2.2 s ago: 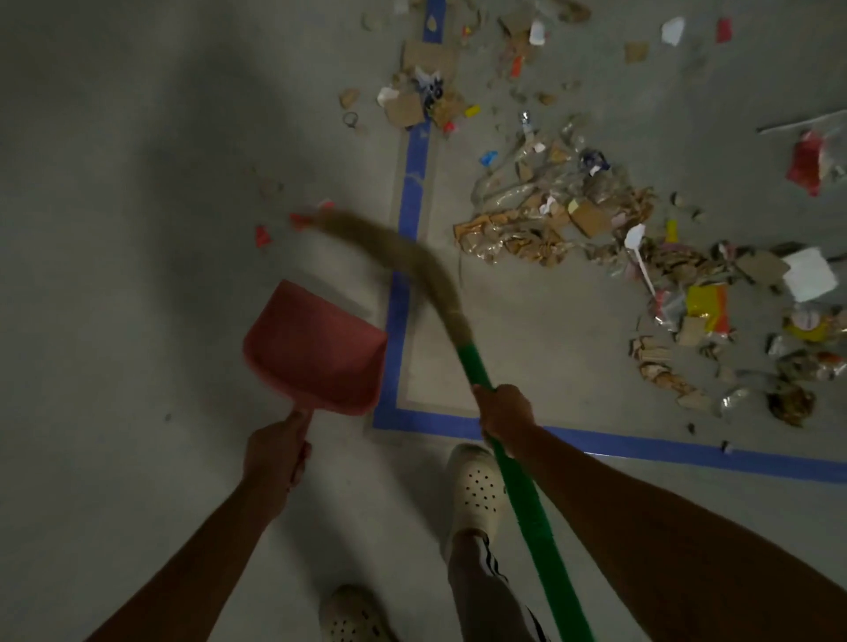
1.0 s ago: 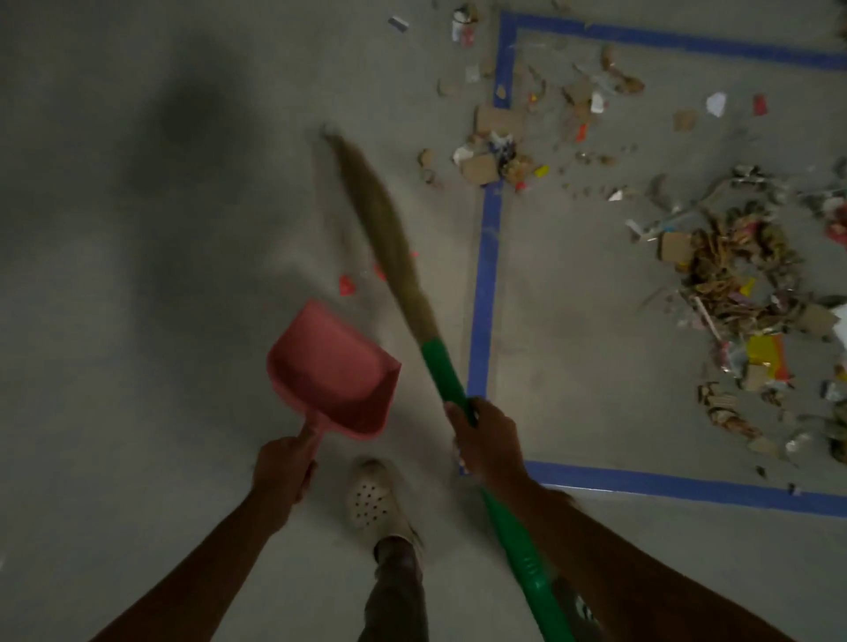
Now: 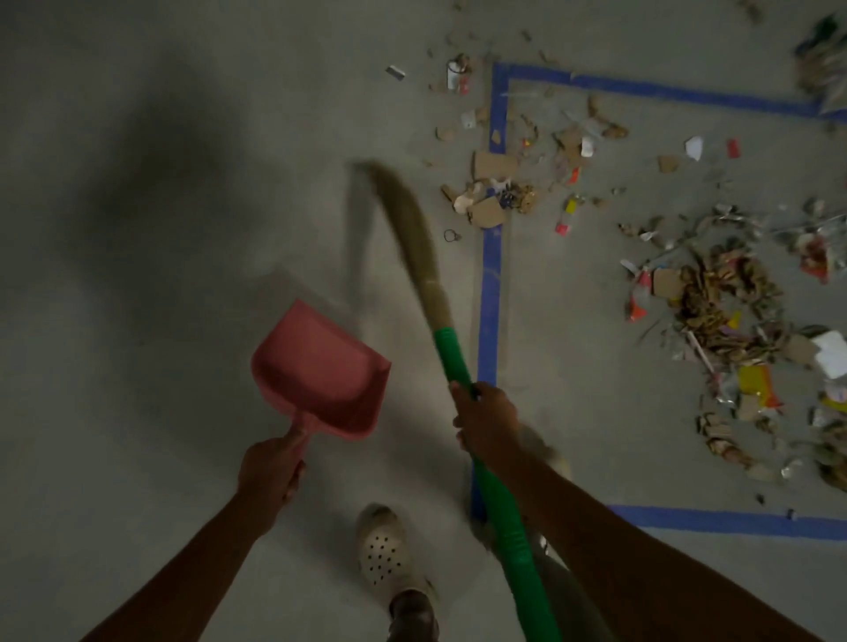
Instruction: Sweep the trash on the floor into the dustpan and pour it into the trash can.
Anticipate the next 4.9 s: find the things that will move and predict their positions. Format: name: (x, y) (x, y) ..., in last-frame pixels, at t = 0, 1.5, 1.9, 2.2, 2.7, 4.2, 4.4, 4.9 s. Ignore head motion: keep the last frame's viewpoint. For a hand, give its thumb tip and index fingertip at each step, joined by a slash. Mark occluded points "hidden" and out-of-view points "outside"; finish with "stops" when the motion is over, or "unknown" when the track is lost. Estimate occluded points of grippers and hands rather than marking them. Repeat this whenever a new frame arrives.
pink plastic dustpan: (322, 373) (567, 244) (559, 227) (479, 209) (400, 185) (344, 100) (360, 85) (412, 58)
grass broom with green handle: (453, 355) (754, 334) (749, 272) (603, 217) (562, 242) (530, 113) (485, 81) (543, 113)
pile of cardboard, paper and plastic scraps: (735, 291) outside outside (842, 190) (736, 194) (693, 74) (716, 60) (728, 25)
left hand: (307, 410)/(302, 460) (549, 265)/(531, 303) (542, 250)/(526, 288) (470, 234)/(459, 269) (386, 208)/(378, 240) (331, 120)/(323, 153) (345, 106)/(338, 138) (400, 77)/(393, 104)
right hand: (453, 383)/(457, 400) (745, 343)/(725, 360) (739, 293)/(722, 306) (610, 239)/(603, 255) (558, 253)/(549, 272) (520, 130)/(500, 149) (477, 100)/(469, 115) (537, 114)/(531, 141)

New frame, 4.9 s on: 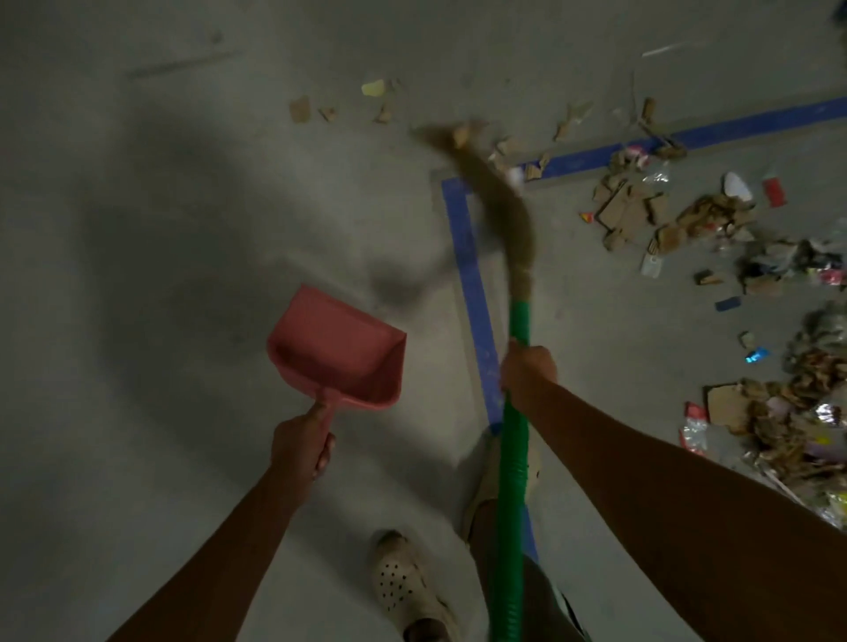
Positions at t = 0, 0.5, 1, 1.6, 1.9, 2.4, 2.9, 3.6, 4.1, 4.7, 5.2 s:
pink plastic dustpan: (337, 352) (451, 266) (567, 245) (393, 165) (228, 143) (196, 143) (237, 95) (433, 19) outside outside outside
grass broom with green handle: (520, 327) (612, 287) (770, 378) (586, 226) (349, 161) (421, 175) (358, 112) (708, 65) (637, 106) outside (700, 143)
pile of cardboard, paper and plastic scraps: (787, 371) outside outside (824, 327) (824, 327) (824, 327) (824, 327) outside outside outside outside
left hand: (330, 389)/(330, 439) (436, 298)/(427, 353) (547, 272)/(520, 309) (374, 198)/(350, 241) (217, 170)/(206, 222) (183, 173)/(174, 214) (220, 124)/(209, 169) (403, 48)/(391, 75) outside/(521, 17) outside/(596, 8) outside
right hand: (514, 337)/(515, 364) (604, 309)/(593, 341) (757, 392)/(725, 413) (571, 257)/(553, 282) (344, 195)/(353, 211) (407, 188)/(398, 212) (351, 135)/(358, 155) (689, 82)/(662, 101) (636, 120)/(631, 144) outside (695, 149)/(686, 173)

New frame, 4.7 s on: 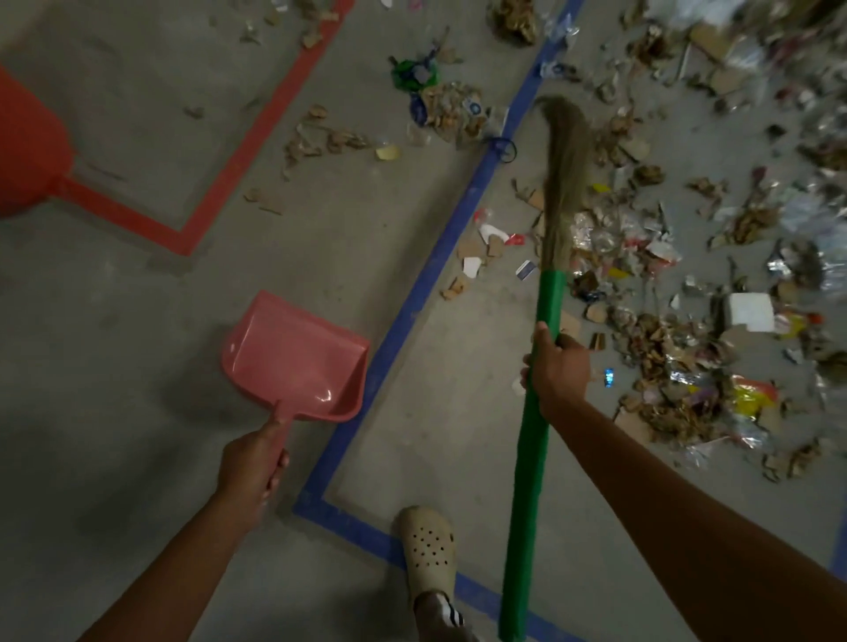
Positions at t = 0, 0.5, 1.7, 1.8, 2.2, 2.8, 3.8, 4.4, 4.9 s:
pink plastic dustpan: (296, 361) (284, 342) (172, 247) (194, 231) (249, 150) (217, 116) (89, 23) outside outside
grass broom with green handle: (549, 300) (450, 406) (331, 246) (366, 226) (459, 141) (297, 77) outside (333, 6) outside
pile of cardboard, paper and plastic scraps: (688, 252) (665, 248) (665, 248) (514, 114) (566, 45) outside outside outside outside
left hand: (286, 402)/(284, 452) (270, 375)/(262, 424) (161, 271)/(154, 317) (182, 254)/(179, 298) (239, 171)/(239, 219) (215, 140)/(217, 178) (86, 45)/(83, 87) outside/(146, 23) outside
right hand: (543, 326)/(536, 340) (453, 425)/(464, 439) (332, 255)/(346, 278) (364, 235)/(374, 260) (451, 161)/(446, 183) (301, 99)/(311, 121) (246, 22)/(250, 49) (325, 14)/(327, 39) outside

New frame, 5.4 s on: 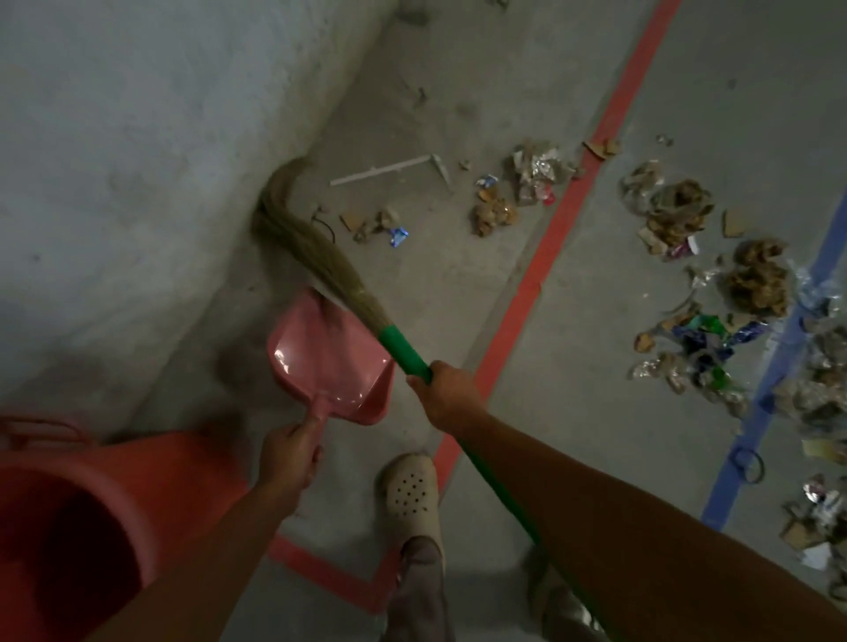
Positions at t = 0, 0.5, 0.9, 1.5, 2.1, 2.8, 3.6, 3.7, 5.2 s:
pink plastic dustpan: (331, 360) (344, 332) (361, 331) (605, 295) (674, 288) (760, 312) (739, 324) (724, 349) (757, 265)
grass broom with green handle: (405, 352) (568, 359) (473, 350) (798, 396) (744, 388) (810, 410) outside outside outside
pile of cardboard, paper and plastic scraps: (787, 357) (809, 361) outside outside outside outside outside outside outside
left hand: (325, 394)/(319, 441) (332, 367)/(330, 415) (345, 368)/(334, 418) (581, 332)/(551, 367) (625, 307)/(608, 330) (717, 312)/(691, 328) (694, 340)/(673, 360) (683, 368)/(663, 389) (716, 285)/(686, 312)
right hand: (411, 371)/(429, 382) (555, 385)/(540, 405) (472, 369)/(479, 394) (781, 421)/(763, 439) (736, 406)/(726, 419) (798, 430)/(785, 435) outside outside outside

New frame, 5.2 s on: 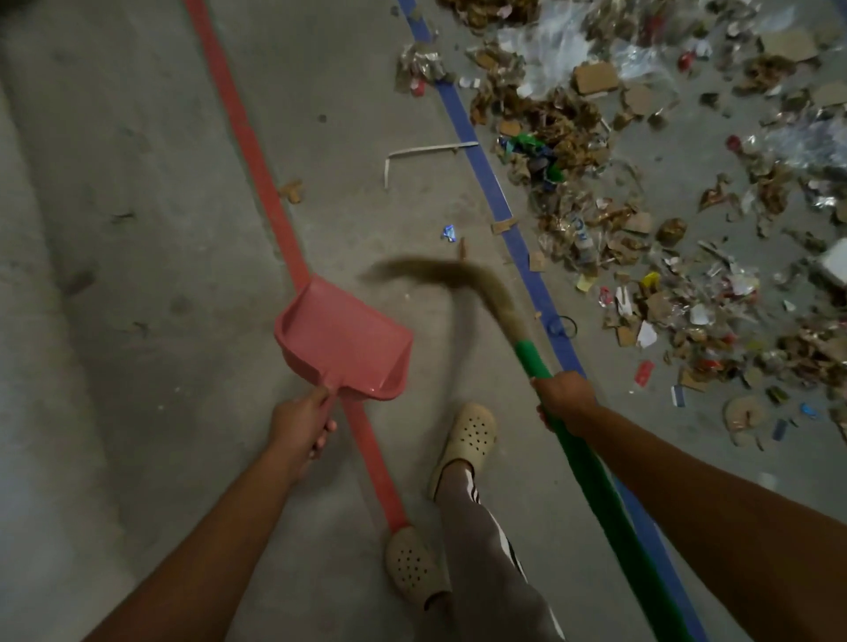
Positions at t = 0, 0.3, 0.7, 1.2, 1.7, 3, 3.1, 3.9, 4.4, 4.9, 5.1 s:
pink plastic dustpan: (344, 342) (335, 266) (273, 246) (222, 216) (292, 127) (418, 43) (436, 36) outside outside outside outside
grass broom with green handle: (535, 364) (543, 287) (414, 268) (349, 255) (468, 198) (513, 145) (537, 142) outside (446, 77) (532, 47) outside
pile of cardboard, paper and plastic scraps: (648, 185) (638, 154) (611, 165) (611, 165) (568, 45) (626, 14) (637, 9) outside outside outside outside
left hand: (332, 378)/(333, 408) (323, 304)/(322, 344) (259, 295)/(267, 320) (195, 259)/(198, 280) (254, 160)/(246, 183) (383, 57)/(369, 69) (399, 48)/(383, 59) outside outside outside outside
right hand: (534, 382)/(543, 401) (544, 321)/(545, 329) (425, 296)/(431, 303) (346, 268)/(361, 282) (455, 221)/(446, 237) (499, 152)/(480, 159) (519, 152)/(500, 156) (430, 6)/(422, 34) (434, 75)/(418, 93) (512, 55)/(496, 58) (507, 2)/(485, 9)

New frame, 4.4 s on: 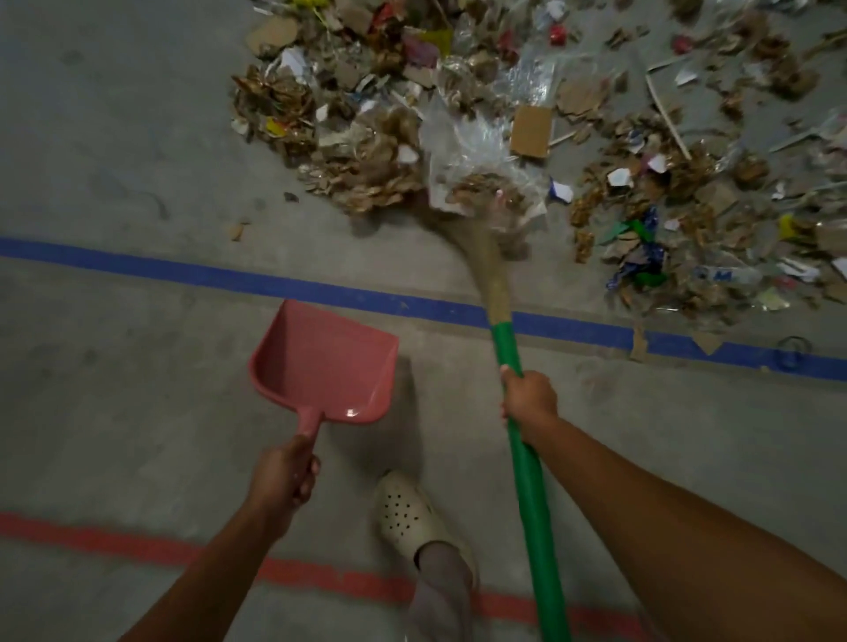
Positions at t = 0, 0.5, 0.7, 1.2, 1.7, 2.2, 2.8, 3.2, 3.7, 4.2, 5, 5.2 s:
pink plastic dustpan: (324, 364) (401, 296) (368, 300) (202, 292) (167, 291) (261, 188) (376, 94) (374, 121) (419, 103) (336, 74) (184, 127) (246, 125)
grass broom with green handle: (507, 348) (692, 289) (665, 269) (472, 233) (280, 273) (484, 213) (625, 148) (501, 223) (664, 211) (550, 120) (356, 181) (447, 201)
pile of cardboard, paper and plastic scraps: (543, 132) (638, 71) (622, 23) outside outside outside outside outside outside outside outside outside
left hand: (304, 439)/(314, 460) (376, 369)/(387, 397) (359, 364)/(367, 398) (203, 337)/(214, 386) (176, 333)/(187, 369) (256, 235)/(259, 267) (356, 146)/(355, 173) (359, 150)/(348, 194) (396, 138)/(384, 175) (310, 116)/(307, 150) (168, 155)/(162, 198) (226, 156)/(219, 191)
right hand: (503, 365)/(504, 392) (683, 320)/(661, 338) (658, 305)/(636, 336) (463, 268)/(450, 301) (282, 287)/(306, 303) (475, 227)/(480, 259) (614, 177)/(594, 197) (501, 243)/(506, 269) (650, 231)/(629, 258) (527, 159)/(510, 175) (350, 194)/(364, 215) (435, 209)/(442, 236)

